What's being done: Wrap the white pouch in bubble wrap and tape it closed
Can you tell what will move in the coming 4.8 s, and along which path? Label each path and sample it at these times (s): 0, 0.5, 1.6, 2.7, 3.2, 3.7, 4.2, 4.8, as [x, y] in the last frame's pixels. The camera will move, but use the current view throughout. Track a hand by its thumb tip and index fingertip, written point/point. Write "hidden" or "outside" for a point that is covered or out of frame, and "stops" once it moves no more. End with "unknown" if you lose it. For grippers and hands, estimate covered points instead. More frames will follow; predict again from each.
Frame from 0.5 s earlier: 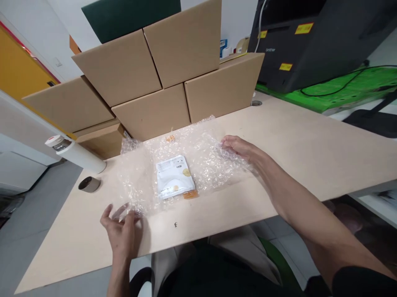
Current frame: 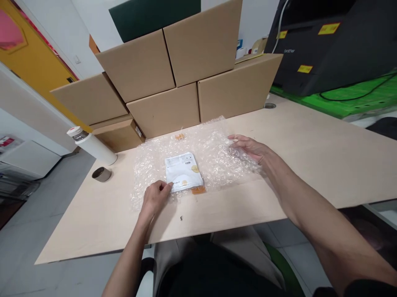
white pouch with yellow circles: [184, 172] [157, 177] [151, 179] [179, 169] [207, 147] [210, 152] [216, 176] [195, 163]
bubble wrap sheet with orange tape pieces: [193, 163] [196, 162] [191, 165] [199, 161] [209, 144] [211, 148] [221, 185] [199, 170]
left hand: [172, 183]/[168, 192] [141, 188]/[139, 197] [144, 189]/[137, 192] [167, 172]/[159, 167] [226, 157]/[221, 145] [235, 169]/[231, 159] [202, 172]/[196, 149] [181, 150]/[173, 145]
right hand: [232, 146]/[230, 138] [234, 151]/[234, 141] [154, 190]/[156, 184] [179, 169]/[184, 170] [221, 153]/[219, 155] [217, 138]/[223, 146] [223, 170]/[214, 162] [201, 151]/[204, 143]

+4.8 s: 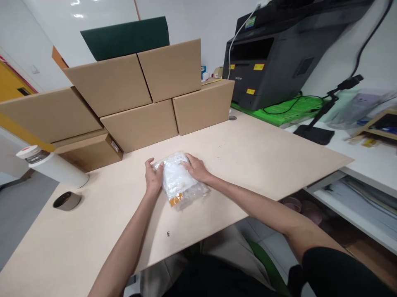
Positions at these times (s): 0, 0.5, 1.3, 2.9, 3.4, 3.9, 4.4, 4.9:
white pouch with yellow circles: [178, 174] [180, 176] [179, 177] hidden [166, 188] [166, 188] [156, 194] [131, 206]
bubble wrap sheet with orange tape pieces: [182, 181] [184, 182] [182, 182] [171, 177] [181, 179] [176, 181] stops
left hand: [163, 163]/[155, 159] [183, 179]/[173, 163] [175, 197]/[166, 164] unknown
right hand: [182, 162]/[184, 154] [180, 168]/[177, 158] [191, 189]/[180, 159] [196, 144]/[193, 147] [197, 140]/[191, 152] [203, 156]/[208, 154] [207, 159]/[211, 158] [210, 152]/[212, 146]

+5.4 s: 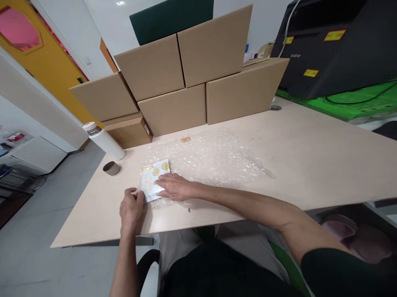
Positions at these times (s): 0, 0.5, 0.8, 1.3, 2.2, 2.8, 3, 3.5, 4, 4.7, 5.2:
white pouch with yellow circles: [156, 180] [171, 174] [186, 167] [185, 169] [223, 156] [227, 171] [213, 159] [211, 159] [210, 158] [212, 158] [214, 153]
bubble wrap sheet with orange tape pieces: [200, 163] [197, 162] [202, 162] [202, 163] [223, 153] [237, 181] [217, 166] [215, 164] [215, 165] [217, 163] [219, 157]
left hand: [141, 191]/[137, 191] [169, 175]/[174, 164] [203, 175]/[200, 169] [174, 170]/[164, 164] [239, 167]/[241, 161] [205, 159]/[203, 143] [196, 147]/[193, 144] [198, 150]/[195, 144] [206, 176]/[197, 146] [208, 170]/[198, 146] [202, 158]/[204, 150]
right hand: [159, 194]/[157, 186] [176, 181]/[167, 173] [208, 178]/[205, 179] [188, 169]/[187, 173] [232, 147]/[236, 146] [243, 159]/[232, 152] [221, 147]/[220, 146] [207, 159]/[206, 144] [215, 172]/[206, 145] [225, 143]/[224, 135] [231, 139]/[230, 135]

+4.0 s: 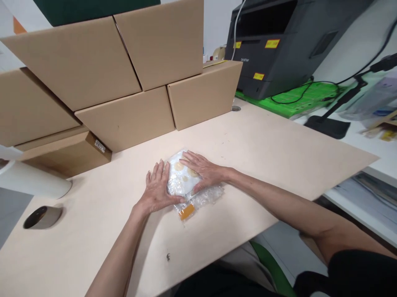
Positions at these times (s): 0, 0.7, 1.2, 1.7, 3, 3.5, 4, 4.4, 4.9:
white pouch with yellow circles: [184, 175] [187, 175] [189, 172] hidden [163, 188] [137, 187] [133, 218] [130, 238] [145, 249]
bubble wrap sheet with orange tape pieces: [190, 183] [192, 182] [193, 177] [173, 178] [196, 176] [190, 174] [190, 188] [184, 196] [173, 207]
left hand: [183, 199]/[168, 163] [184, 194]/[168, 164] [175, 185]/[176, 170] unknown
right hand: [192, 195]/[178, 161] [197, 157]/[195, 146] [204, 154]/[202, 148] [218, 141]/[216, 137] unknown

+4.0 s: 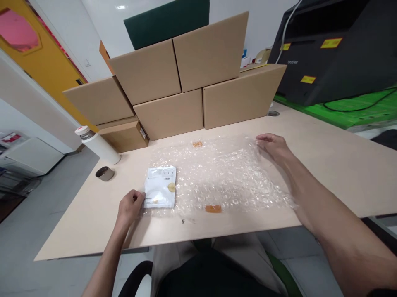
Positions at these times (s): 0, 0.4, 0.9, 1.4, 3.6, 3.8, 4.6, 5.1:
white pouch with yellow circles: [160, 187] [156, 200] [172, 200] [185, 184] [202, 167] stops
bubble wrap sheet with orange tape pieces: [210, 176] [203, 181] [194, 179] [201, 172] [204, 172] stops
left hand: [144, 192]/[141, 200] [142, 209]/[134, 201] [158, 195]/[166, 185] [197, 196]/[191, 184] [185, 153]/[179, 149] [191, 156]/[187, 149] [206, 170]/[194, 153] [199, 186]/[192, 154]
right hand: [260, 140]/[258, 138] [192, 177]/[188, 173] [173, 186]/[170, 198] [195, 185]/[192, 183] [205, 156]/[209, 148] [206, 157]/[202, 150] [196, 158]/[194, 150] [200, 179]/[194, 155]

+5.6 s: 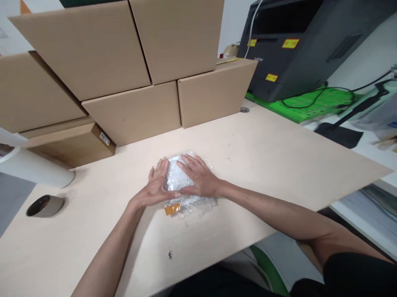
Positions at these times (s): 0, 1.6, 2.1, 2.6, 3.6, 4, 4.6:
white pouch with yellow circles: [182, 177] [138, 188] [160, 195] [168, 201] [135, 205] [129, 230] [128, 238]
bubble wrap sheet with orange tape pieces: [187, 184] [170, 183] [186, 184] [183, 180] [193, 182] [186, 190] [172, 205]
left hand: [178, 191]/[170, 160] [125, 198]/[126, 186] [118, 217]/[121, 211] [125, 231]/[121, 225] [115, 213]/[110, 225] [108, 245]/[103, 262] [128, 252]/[111, 230]
right hand: [178, 193]/[176, 163] [220, 151]/[218, 142] [230, 145]/[228, 139] [237, 137]/[238, 138] [230, 142]/[235, 141] unknown

